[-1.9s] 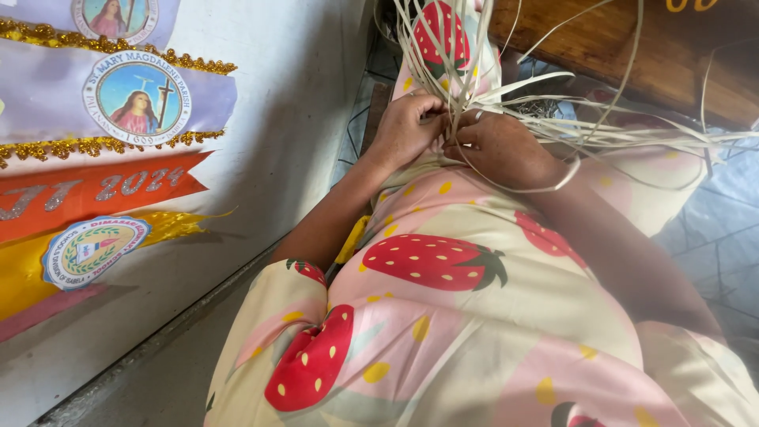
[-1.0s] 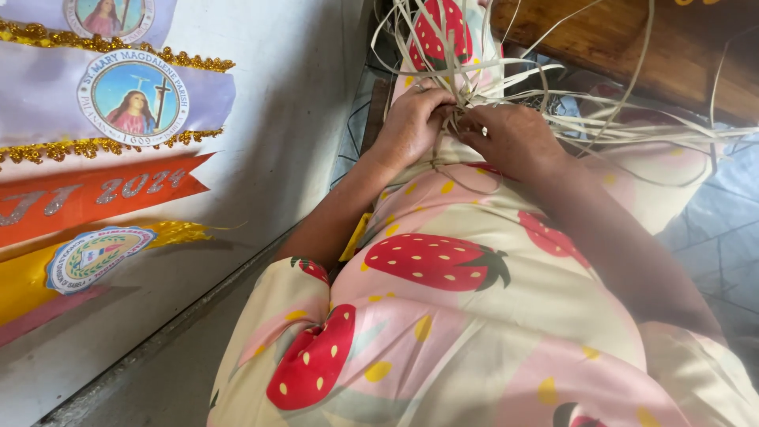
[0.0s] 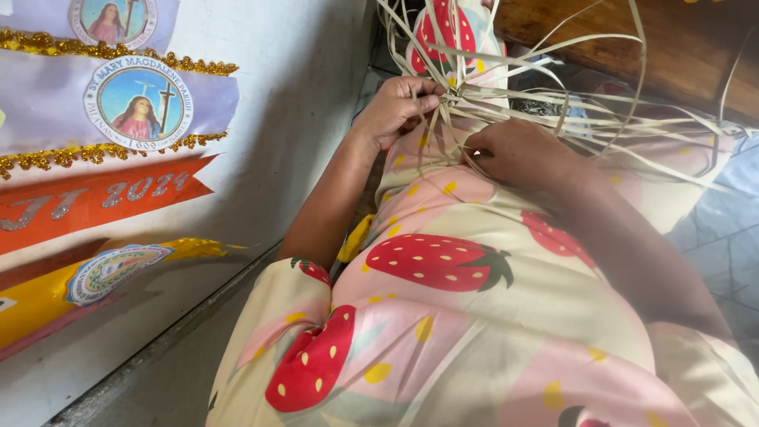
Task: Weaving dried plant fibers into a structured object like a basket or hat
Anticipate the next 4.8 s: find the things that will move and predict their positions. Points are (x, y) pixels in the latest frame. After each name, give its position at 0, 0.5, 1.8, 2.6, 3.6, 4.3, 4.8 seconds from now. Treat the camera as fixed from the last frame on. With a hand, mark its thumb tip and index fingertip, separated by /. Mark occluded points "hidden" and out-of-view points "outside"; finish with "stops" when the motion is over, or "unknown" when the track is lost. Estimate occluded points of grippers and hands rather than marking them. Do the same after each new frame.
woven bundle of dried plant fiber strips: (455, 100) (466, 107) (473, 105) stops
left hand: (435, 104)/(443, 95) (455, 114)/(460, 105) (461, 110)/(468, 102) (453, 103)/(455, 103) (461, 106)/(460, 97) (468, 110)/(458, 107) (465, 110)/(451, 102)
right hand: (481, 160)/(473, 160) (462, 127)/(468, 142) (468, 130)/(471, 132) unknown

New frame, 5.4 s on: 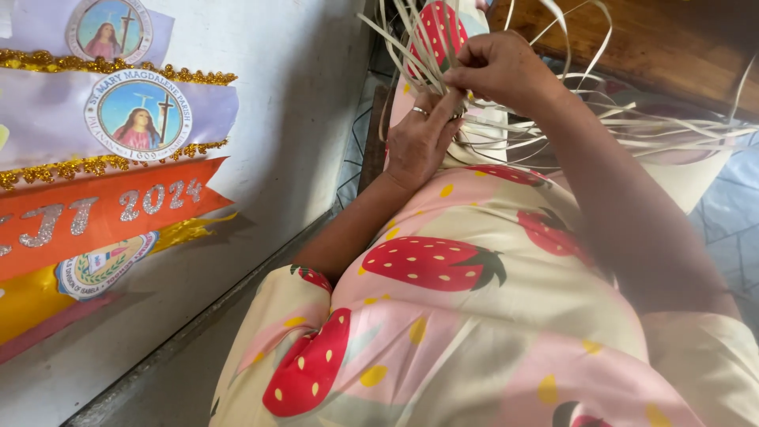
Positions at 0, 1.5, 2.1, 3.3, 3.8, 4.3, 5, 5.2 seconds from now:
woven bundle of dried plant fiber strips: (460, 109) (447, 113) (451, 104) (490, 92) (488, 95) (485, 96) (442, 100) (453, 95)
left hand: (456, 121)/(457, 86) (455, 113)/(444, 88) (452, 115)/(444, 83) (477, 58)/outside outside (469, 106)/(469, 94) (427, 105)/(422, 104) (439, 110)/(438, 108)
right hand: (453, 78)/(462, 81) (471, 141)/(466, 135) (454, 141)/(452, 114) (487, 119)/(497, 147) (488, 106)/(502, 135) (485, 108)/(499, 144) (716, 138)/(729, 126) (660, 143)/(665, 89)

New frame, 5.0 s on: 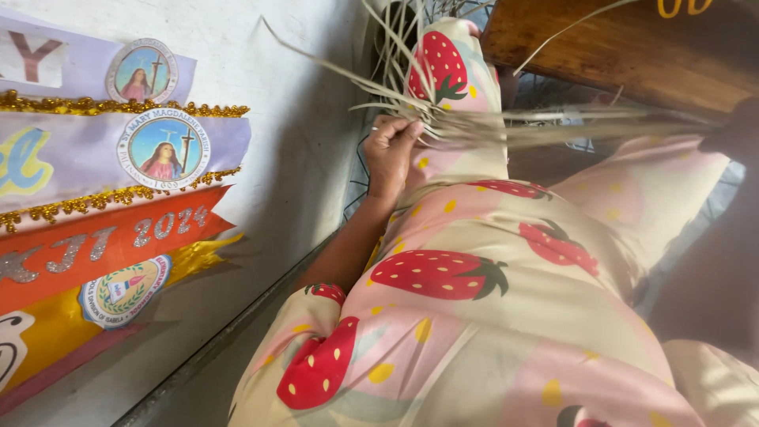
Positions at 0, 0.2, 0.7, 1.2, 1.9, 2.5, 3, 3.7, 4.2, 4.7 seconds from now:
woven bundle of dried plant fiber strips: (434, 121) (441, 117) (435, 117) (433, 119) (432, 123) (439, 124) (433, 131) (434, 135) (447, 131) (442, 129)
left hand: (417, 128)/(413, 127) (429, 131)/(428, 130) (427, 127)/(426, 118) (429, 124)/(420, 111) (416, 139)/(417, 131) (425, 133)/(433, 120) (427, 144)/(428, 143) (425, 139)/(430, 137) (437, 139)/(443, 133) (438, 140)/(442, 137)
right hand: (701, 143)/(713, 131) (644, 151)/(643, 101) (442, 116)/(434, 110) (447, 127)/(439, 119) (445, 128)/(442, 121) (447, 120)/(439, 117) (432, 127)/(428, 120) (434, 130)/(433, 124) (448, 152)/(456, 151) (437, 118)/(436, 123)

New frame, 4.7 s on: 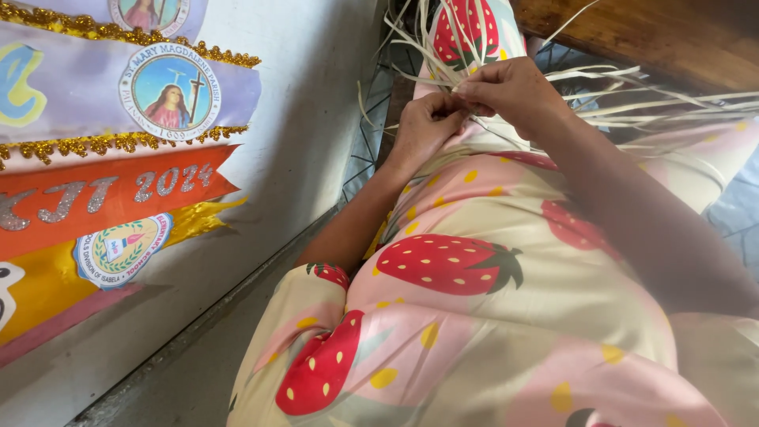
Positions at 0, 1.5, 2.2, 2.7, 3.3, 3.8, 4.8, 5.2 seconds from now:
woven bundle of dried plant fiber strips: (467, 104) (467, 106) (464, 102) (444, 108) (465, 105) (480, 102) stops
left hand: (461, 116)/(465, 114) (457, 120)/(453, 115) (455, 116)/(453, 114) (443, 98)/(448, 105) (451, 100)/(453, 106) (465, 102)/(465, 99) (470, 110)/(470, 102) (470, 113)/(474, 101)
right hand: (465, 92)/(462, 97) (479, 112)/(489, 103) (478, 109)/(476, 99) (455, 124)/(444, 120) (498, 138)/(488, 135) unknown

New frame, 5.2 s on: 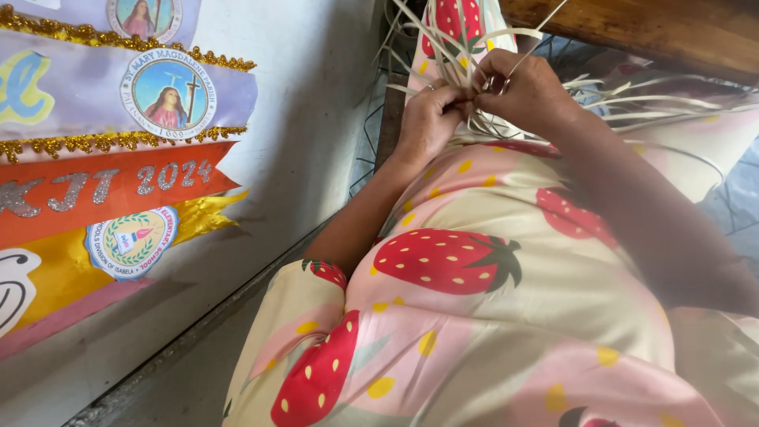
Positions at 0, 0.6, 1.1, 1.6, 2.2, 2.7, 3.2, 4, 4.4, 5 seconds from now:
left hand: (465, 112)/(469, 101) (464, 109)/(463, 99) (461, 106)/(458, 98) (459, 102)/(461, 107) (465, 108)/(467, 101) (462, 105)/(463, 101) (462, 112)/(465, 102) (465, 113)/(457, 115) (470, 111)/(456, 117) (457, 97)/(457, 100)
right hand: (484, 102)/(483, 87) (481, 105)/(490, 94) (496, 111)/(488, 104) (491, 116)/(492, 111) (486, 104)/(481, 115) (485, 112)/(483, 98) (480, 98)/(488, 92) (505, 86)/(503, 75) (516, 98)/(510, 76) (485, 101)/(478, 94)

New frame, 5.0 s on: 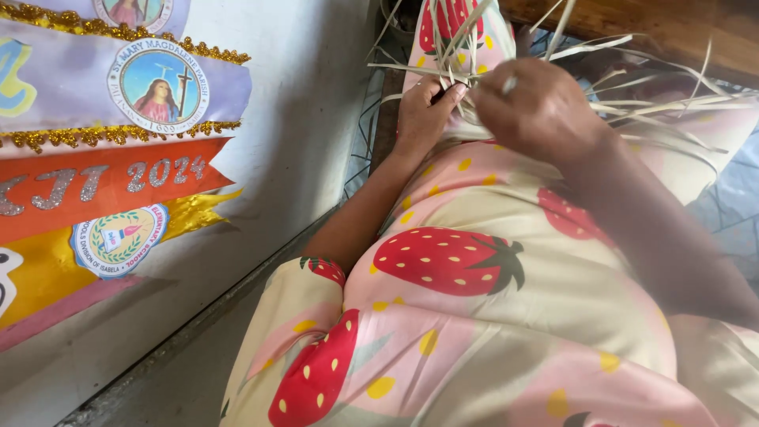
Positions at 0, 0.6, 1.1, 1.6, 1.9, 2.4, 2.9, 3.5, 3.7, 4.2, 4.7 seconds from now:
woven bundle of dried plant fiber strips: (470, 90) (471, 94) (471, 98) (472, 101) (470, 100) (475, 98) (474, 93) (480, 91) (483, 91) (484, 91) (484, 104)
left hand: (458, 93)/(458, 95) (461, 96)/(454, 106) (462, 100)/(460, 106) (463, 102)/(460, 103) (457, 101)/(456, 101) (415, 63)/(419, 60) (447, 70)/(458, 59) (452, 70)/(447, 76) (418, 77)/(420, 73) (488, 62)/(487, 65) (452, 91)/(466, 82)
right hand: (487, 97)/(481, 89) (487, 92)/(490, 84) (489, 91)/(492, 90) (500, 84)/(500, 83) (491, 83)/(490, 84) (496, 114)/(507, 102) (512, 94)/(515, 89) (516, 101)/(519, 93) (520, 99)/(521, 93) (515, 93)/(517, 89) (515, 116)/(503, 101)

